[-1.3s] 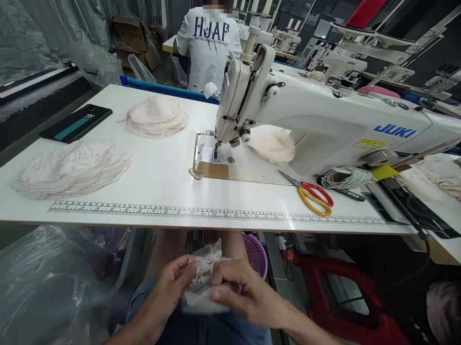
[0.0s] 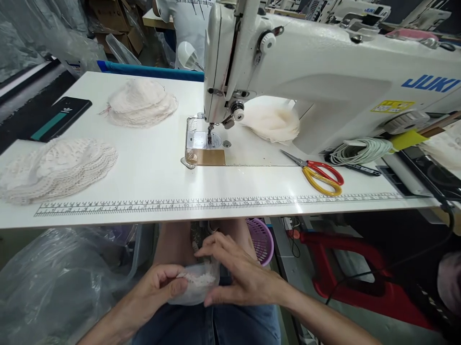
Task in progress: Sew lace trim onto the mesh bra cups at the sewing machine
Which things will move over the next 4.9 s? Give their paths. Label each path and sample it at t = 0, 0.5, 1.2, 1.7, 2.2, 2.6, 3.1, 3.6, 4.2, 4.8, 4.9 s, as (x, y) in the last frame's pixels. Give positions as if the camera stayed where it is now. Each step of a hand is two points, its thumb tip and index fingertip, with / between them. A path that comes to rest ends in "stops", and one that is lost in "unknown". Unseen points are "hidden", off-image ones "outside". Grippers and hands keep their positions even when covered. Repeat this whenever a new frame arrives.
white lace and mesh bra cup: (194, 283) (191, 284) (186, 291) (192, 294) (193, 301) (187, 301) (188, 298) (184, 297) (183, 297) (184, 289) (184, 287)
white lace and mesh bra cup: (192, 289) (189, 291) (184, 297) (189, 302) (191, 309) (185, 309) (185, 307) (183, 305) (182, 304) (183, 295) (182, 293)
left hand: (193, 277)/(197, 291) (180, 279)/(174, 300) (187, 292)/(181, 303) (189, 298)/(179, 305) (187, 311)/(181, 317) (186, 307)/(176, 312) (187, 303)/(177, 310) (187, 311)/(182, 308) (180, 306)/(184, 298) (169, 292)/(182, 275) (167, 296)/(183, 273)
right hand: (204, 306)/(195, 256) (202, 301)/(207, 289) (203, 298)/(203, 293) (210, 307)/(207, 291) (208, 305)/(203, 300) (209, 305)/(204, 299) (207, 300)/(201, 295) (199, 309)/(197, 297) (193, 301)/(196, 296) (194, 298)/(200, 290) (194, 298)/(201, 288)

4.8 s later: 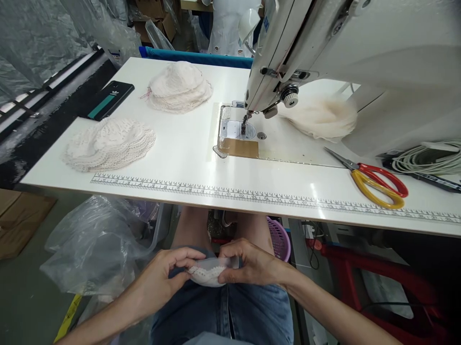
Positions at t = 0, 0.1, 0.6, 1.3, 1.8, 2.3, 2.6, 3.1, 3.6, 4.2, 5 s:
white lace and mesh bra cup: (208, 272) (208, 270) (210, 271) (209, 276) (211, 277) (208, 279) (207, 278) (208, 277) (211, 281) (209, 275) (216, 282)
white lace and mesh bra cup: (207, 277) (206, 275) (209, 274) (207, 281) (209, 282) (207, 282) (206, 282) (207, 281) (210, 286) (207, 280) (213, 289)
left hand: (195, 271)/(206, 259) (193, 274)/(207, 257) (210, 275)/(213, 272) (207, 283)/(212, 284) (200, 287)/(205, 281) (204, 288)/(206, 287) (203, 287)/(212, 276) (211, 288)/(211, 292) (210, 287)/(206, 297) (208, 281)/(198, 291) (213, 285)/(201, 294)
right hand: (219, 283)/(223, 276) (218, 283)/(224, 275) (218, 283)/(222, 276) (223, 292)/(222, 283) (225, 286)/(224, 281) (221, 288)/(221, 281) (219, 287)/(220, 280) (218, 289)/(219, 282) (224, 296)/(221, 286) (220, 283)/(219, 280) (237, 296)/(229, 284)

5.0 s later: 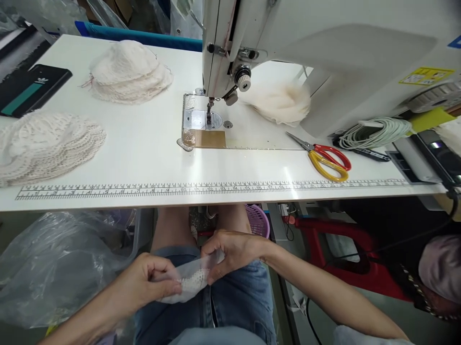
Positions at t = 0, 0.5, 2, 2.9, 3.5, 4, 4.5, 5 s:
white lace and mesh bra cup: (191, 280) (192, 279) (183, 277) (180, 273) (159, 259) (229, 175) (222, 167) (223, 146)
white lace and mesh bra cup: (188, 287) (190, 286) (178, 286) (154, 291) (128, 269) (51, 137) stops
left hand: (187, 284)/(177, 295) (186, 291)/(173, 301) (180, 280)/(180, 287) (178, 257)/(165, 277) (143, 232)/(119, 264) (114, 102)/(107, 92) (230, 161)/(241, 148) (213, 103)/(203, 141)
right hand: (210, 289)/(204, 278) (209, 285)/(203, 279) (204, 282)/(200, 274) (196, 250)/(202, 263) (201, 237)/(201, 258) (266, 121)/(252, 152) (289, 169)/(268, 143) (254, 155)/(265, 155)

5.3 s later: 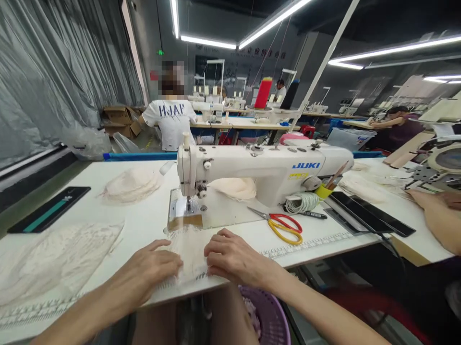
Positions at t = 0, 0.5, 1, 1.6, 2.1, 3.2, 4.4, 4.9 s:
white lace and mesh bra cup: (190, 254) (188, 266) (185, 256) (189, 262) (190, 264) (190, 262) (191, 262) (188, 256)
left hand: (173, 270)/(181, 280) (179, 292)/(193, 287) (181, 290)/(194, 283) (177, 281)/(191, 284) (185, 285)/(193, 284) (184, 285)/(192, 287) (182, 284)/(195, 285) (185, 287)/(193, 282)
right hand: (207, 274)/(216, 270) (197, 268)/(196, 272) (201, 259)/(197, 269) (209, 300)/(205, 306) (203, 306)/(202, 311) (200, 298)/(192, 295) (205, 294)/(201, 300) (280, 307)/(283, 316)

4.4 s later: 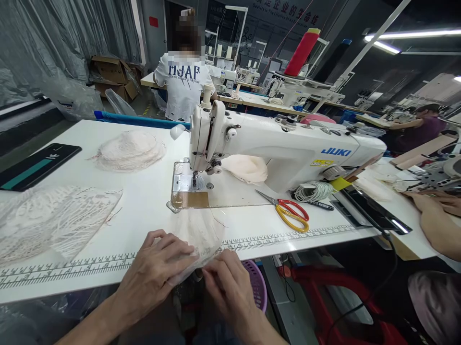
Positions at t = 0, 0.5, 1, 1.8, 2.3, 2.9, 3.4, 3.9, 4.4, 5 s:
white lace and mesh bra cup: (197, 238) (195, 232) (195, 233) (196, 234) (196, 230) (196, 230) (196, 230) (188, 201) (196, 186) (190, 176)
left hand: (189, 259)/(202, 261) (192, 262)/(200, 258) (191, 254)/(199, 257) (182, 247)/(195, 259) (190, 248)/(198, 255) (189, 259)/(198, 248) (192, 260)/(199, 254) unknown
right hand: (212, 270)/(207, 274) (284, 286)/(284, 292) (205, 255)/(202, 253) (212, 257)/(205, 261) (212, 253)/(200, 254) (214, 259)/(202, 256) (201, 270)/(204, 250) (199, 208)/(199, 202) (210, 179)/(210, 184) (202, 189)/(207, 188)

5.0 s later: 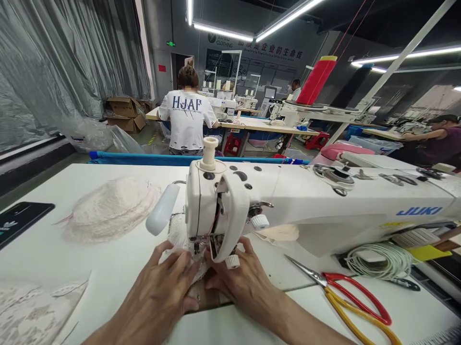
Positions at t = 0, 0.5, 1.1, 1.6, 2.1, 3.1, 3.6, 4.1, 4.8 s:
white lace and mesh bra cup: (186, 247) (185, 246) (185, 245) (190, 251) (186, 250) (185, 246) (185, 256) (164, 310) hidden
left hand: (207, 292)/(204, 267) (204, 282)/(204, 259) (195, 272)/(200, 269) (193, 280)/(197, 271) (192, 281)/(196, 273) (190, 275)/(192, 263) (174, 259)/(176, 268) (153, 294)/(124, 327) unknown
right hand: (204, 275)/(212, 268) (205, 274)/(212, 264) (207, 287)/(214, 273) (214, 273)/(230, 277) (212, 278)/(223, 275) (214, 270)/(220, 263) (215, 265)/(219, 260) (200, 330)/(205, 294) unknown

